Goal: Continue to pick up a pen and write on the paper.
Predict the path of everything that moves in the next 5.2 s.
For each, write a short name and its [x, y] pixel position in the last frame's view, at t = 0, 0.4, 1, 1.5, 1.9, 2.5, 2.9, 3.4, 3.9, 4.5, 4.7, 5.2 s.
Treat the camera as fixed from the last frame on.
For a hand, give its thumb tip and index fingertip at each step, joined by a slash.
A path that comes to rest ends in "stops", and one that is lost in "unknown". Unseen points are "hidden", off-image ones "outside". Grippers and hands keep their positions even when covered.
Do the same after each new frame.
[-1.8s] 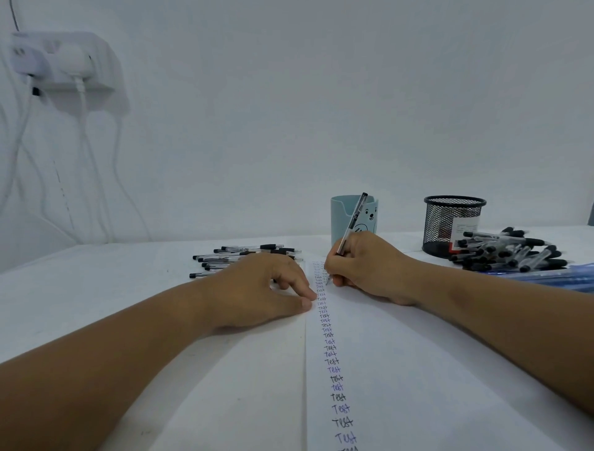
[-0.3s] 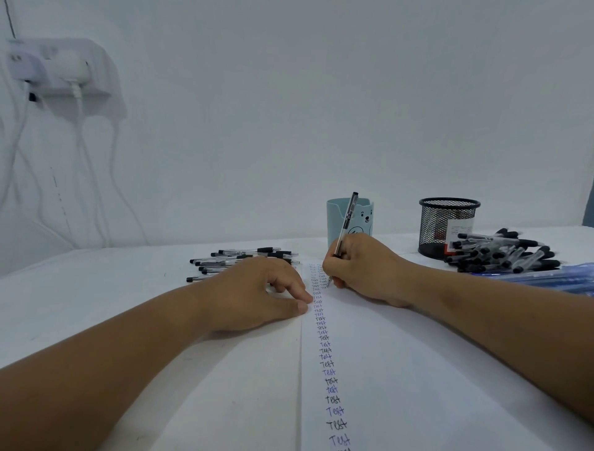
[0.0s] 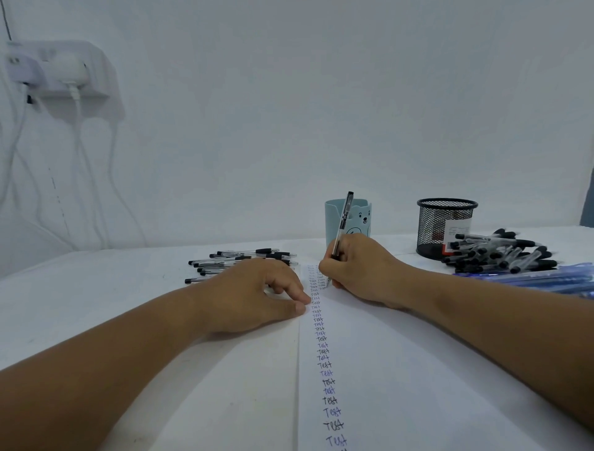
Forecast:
clear pen with black grip: [339, 237] [345, 222] [337, 237] [341, 247] [340, 249] [341, 253] [339, 253] [410, 221] [488, 233] [474, 239] [477, 240] hidden
left hand: [305, 306]/[312, 304] [304, 306]/[310, 302] [304, 306]/[309, 300] [303, 305]/[310, 301] [305, 306]/[312, 301] [304, 305]/[311, 302] [304, 304]/[310, 300] [307, 293]/[316, 296] [307, 306]/[329, 297] [311, 304]/[329, 295] [312, 303]/[331, 294] [277, 287]/[280, 279]
right hand: [327, 265]/[335, 279] [339, 225]/[338, 239] [332, 239]/[330, 243] [334, 251]/[337, 243] [339, 245]/[335, 249] [341, 254]/[341, 264] [341, 250]/[340, 261] [410, 222]/[398, 224] [517, 223]/[484, 228] [505, 231]/[474, 234] [494, 225]/[471, 225] [316, 273]/[320, 268]

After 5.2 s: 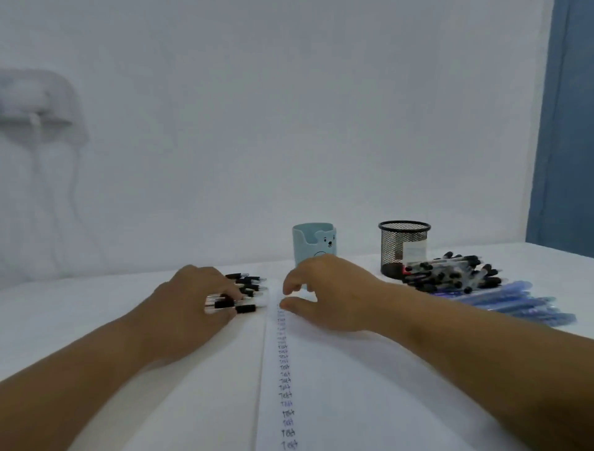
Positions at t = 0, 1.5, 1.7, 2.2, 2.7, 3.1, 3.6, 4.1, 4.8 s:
clear pen with black grip: [226, 310] [258, 285] [260, 275] [265, 273] [315, 257] [307, 265] stops
left hand: [240, 315]/[244, 308] [221, 268]/[236, 285] [214, 258]/[243, 270] [217, 253]/[242, 264] [272, 330]/[280, 326] [271, 328]/[277, 326] [276, 328]/[273, 330] [273, 328]/[276, 332] [272, 327]/[279, 328]
right hand: [279, 300]/[285, 294] [285, 282]/[284, 288] [290, 277]/[288, 284] [289, 277]/[288, 282] [288, 286]/[289, 294] [287, 298]/[291, 305] stops

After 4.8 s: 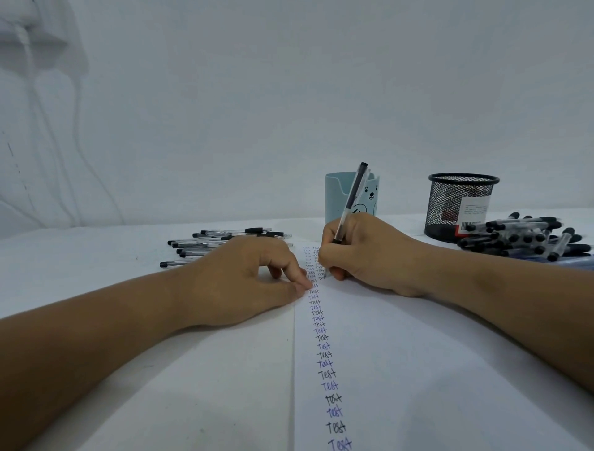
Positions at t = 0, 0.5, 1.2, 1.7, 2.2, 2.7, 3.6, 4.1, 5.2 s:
clear pen with black grip: [344, 219] [346, 217] [360, 212] [341, 219] [416, 212] [509, 216] hidden hidden hidden
clear pen with black grip: hidden hidden hidden hidden hidden hidden [231, 260] [234, 253] [310, 232]
left hand: [305, 287]/[313, 289] [305, 288]/[313, 290] [304, 288]/[313, 291] [300, 289]/[312, 289] [310, 273]/[316, 271] [309, 279]/[325, 271] [242, 266]/[244, 268] [226, 245]/[229, 252] [259, 226]/[277, 228]
right hand: [322, 256]/[330, 266] [322, 255]/[330, 265] [343, 212]/[341, 222] [341, 224]/[326, 217] [426, 210]/[408, 213] [537, 205]/[503, 213] [340, 251]/[326, 255] [328, 256]/[318, 255] [345, 232]/[332, 232]

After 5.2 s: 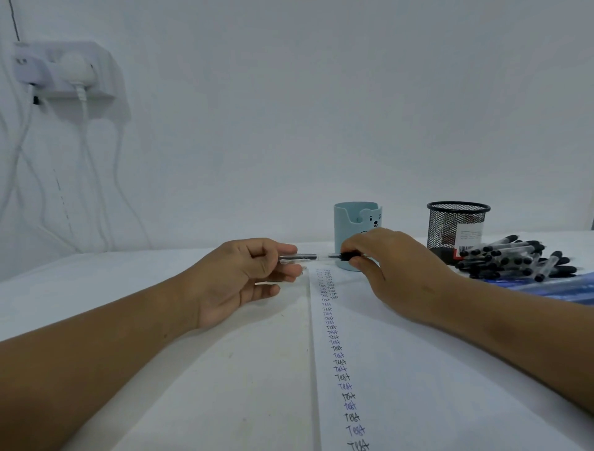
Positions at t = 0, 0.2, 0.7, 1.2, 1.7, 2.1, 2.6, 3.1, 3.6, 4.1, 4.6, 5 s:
clear pen with black grip: [323, 257] [322, 256] [317, 252] [322, 257] [323, 250] [323, 253] [372, 243] [370, 250] stops
left hand: [280, 253]/[294, 254] [277, 253]/[290, 254] [267, 230]/[293, 237] [276, 235]/[295, 249] [280, 237]/[298, 249] [279, 244]/[293, 252] [310, 304]/[317, 303] stops
right hand: [353, 256]/[341, 257] [355, 257]/[337, 256] [346, 253]/[334, 251] [348, 257]/[333, 255] [345, 257]/[330, 251] [346, 260]/[333, 257] [342, 261]/[349, 262] [320, 273]/[350, 275] [326, 282]/[350, 283] [331, 280]/[349, 283] [336, 280]/[355, 281] [337, 279]/[357, 280]

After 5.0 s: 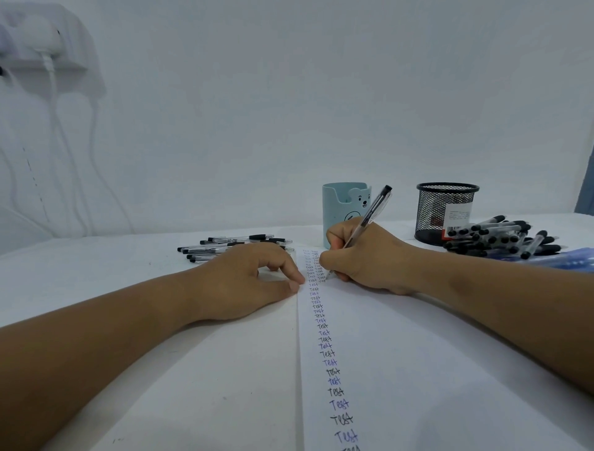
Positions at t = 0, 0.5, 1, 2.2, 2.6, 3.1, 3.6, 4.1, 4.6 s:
clear pen with black grip: [356, 232] [363, 229] [362, 222] [480, 216] [484, 224] hidden hidden hidden hidden
clear pen with black grip: hidden hidden hidden hidden hidden [243, 254] [245, 256] [301, 239] [309, 238]
left hand: [298, 285]/[304, 283] [297, 285]/[302, 284] [296, 284]/[303, 283] [298, 280]/[313, 274] [297, 284]/[313, 278] [249, 260]/[257, 244] [233, 248]/[249, 253] [253, 219]/[275, 234] [265, 221]/[291, 228]
right hand: [325, 259]/[345, 259] [322, 249]/[345, 253] [347, 193]/[344, 205] [485, 211]/[468, 214] [500, 197]/[467, 214] [328, 254]/[309, 264] [317, 254]/[303, 245] [332, 236]/[325, 237] [333, 245]/[328, 247]

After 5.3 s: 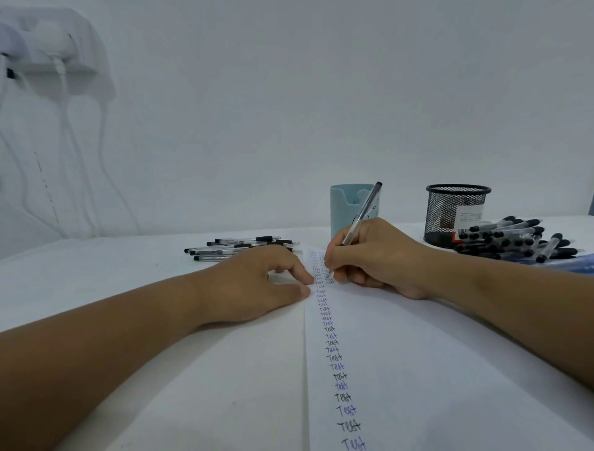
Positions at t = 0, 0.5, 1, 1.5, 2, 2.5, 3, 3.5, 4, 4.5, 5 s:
clear pen with black grip: [354, 229] [350, 231] [350, 232] [350, 229] [348, 231] [364, 215] [348, 222] [358, 225] [504, 217] hidden hidden
left hand: [308, 288]/[313, 284] [308, 287]/[313, 283] [309, 289]/[312, 285] [309, 290]/[313, 285] [308, 290]/[313, 285] [308, 288]/[313, 284] [307, 289]/[313, 283] [313, 274]/[323, 274] [316, 285]/[334, 268] [314, 278]/[329, 262] [236, 258]/[248, 247]
right hand: [328, 266]/[332, 266] [325, 270]/[333, 275] [326, 268]/[333, 274] [331, 266]/[338, 274] [332, 267]/[340, 274] [333, 228]/[342, 250] [343, 227]/[331, 222] [358, 229]/[342, 220] [527, 203]/[492, 214] [451, 201]/[421, 216] [343, 262]/[327, 271]

